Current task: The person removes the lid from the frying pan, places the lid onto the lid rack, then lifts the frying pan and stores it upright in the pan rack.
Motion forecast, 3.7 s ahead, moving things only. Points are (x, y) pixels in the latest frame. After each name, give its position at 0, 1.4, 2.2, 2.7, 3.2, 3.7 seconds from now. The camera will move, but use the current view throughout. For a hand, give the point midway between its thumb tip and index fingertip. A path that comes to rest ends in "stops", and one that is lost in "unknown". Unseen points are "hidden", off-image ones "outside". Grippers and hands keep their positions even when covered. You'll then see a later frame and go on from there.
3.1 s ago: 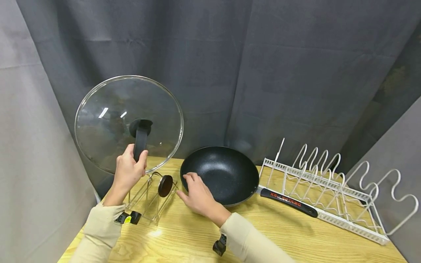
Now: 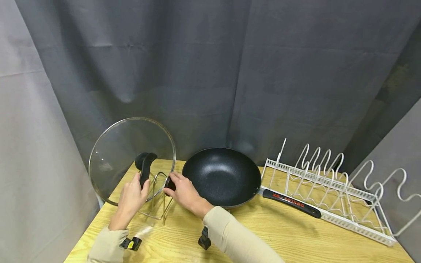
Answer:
glass lid with black handle: (132, 162) (131, 168) (129, 173) stops
left hand: (155, 178) (154, 180) (155, 180) (155, 180) (150, 176) (152, 168)

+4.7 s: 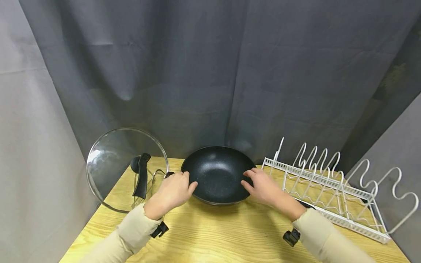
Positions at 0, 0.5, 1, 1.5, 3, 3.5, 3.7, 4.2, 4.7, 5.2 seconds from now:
left hand: (198, 181) (207, 184) (205, 180) (205, 178) (203, 170) (201, 166) (201, 165) stops
right hand: (247, 177) (272, 184) (282, 198) (286, 201) (283, 208) (280, 214) (278, 215) (272, 218) (264, 222) (258, 222)

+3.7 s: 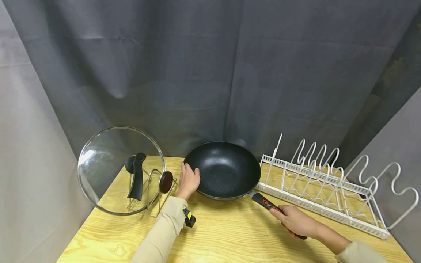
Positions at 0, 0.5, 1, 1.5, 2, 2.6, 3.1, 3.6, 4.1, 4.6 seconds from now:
left hand: (198, 164) (198, 164) (198, 161) (198, 160) (205, 174) (204, 173) (202, 170) (201, 168) (200, 166) (200, 165)
right hand: (278, 214) (272, 217) (263, 221) (258, 222) (258, 223) (253, 224) (244, 225) (237, 225) (230, 224) (222, 224)

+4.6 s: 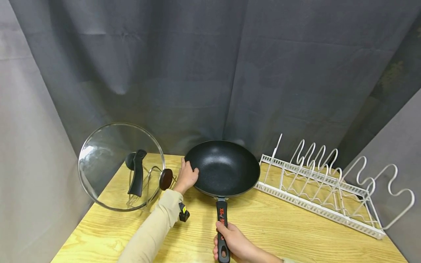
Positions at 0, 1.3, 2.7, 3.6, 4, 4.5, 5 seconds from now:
black frying pan: (222, 169) (221, 170) (220, 170) (217, 164) (218, 156) (218, 151) (217, 148)
left hand: (199, 163) (225, 211) (241, 200) (240, 197) (243, 193) (243, 189) (245, 192)
right hand: (221, 222) (226, 227) (230, 234) (232, 233) (234, 231) (238, 229) (238, 229)

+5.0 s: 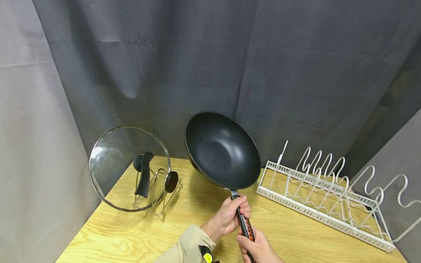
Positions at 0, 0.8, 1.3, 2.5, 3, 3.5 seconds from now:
black frying pan: (222, 152) (223, 144) (226, 139) (275, 124) (301, 125) (321, 132)
left hand: (250, 197) (255, 198) (260, 197) (281, 198) (292, 204) (302, 211)
right hand: (242, 234) (245, 231) (250, 235) (262, 227) (269, 228) (276, 232)

